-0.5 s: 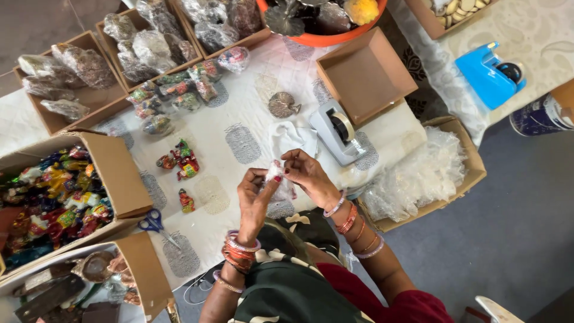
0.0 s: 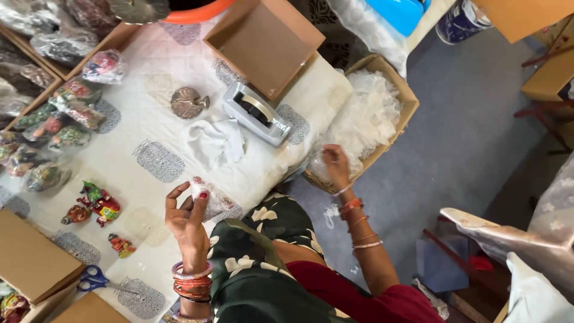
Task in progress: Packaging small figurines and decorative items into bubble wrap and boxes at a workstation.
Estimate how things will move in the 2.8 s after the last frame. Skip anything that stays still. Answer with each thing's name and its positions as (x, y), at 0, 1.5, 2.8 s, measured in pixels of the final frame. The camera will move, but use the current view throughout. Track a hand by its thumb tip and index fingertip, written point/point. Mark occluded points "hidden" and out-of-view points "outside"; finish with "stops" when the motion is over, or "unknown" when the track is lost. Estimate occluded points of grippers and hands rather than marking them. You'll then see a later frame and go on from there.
small red figurine in clear plastic wrap: (213, 201) (201, 213) (202, 213)
left hand: (204, 196)/(187, 184) (193, 212)/(184, 204) (196, 212)/(185, 198)
right hand: (325, 153)/(325, 148) (313, 140)/(309, 136) (310, 150)/(314, 139)

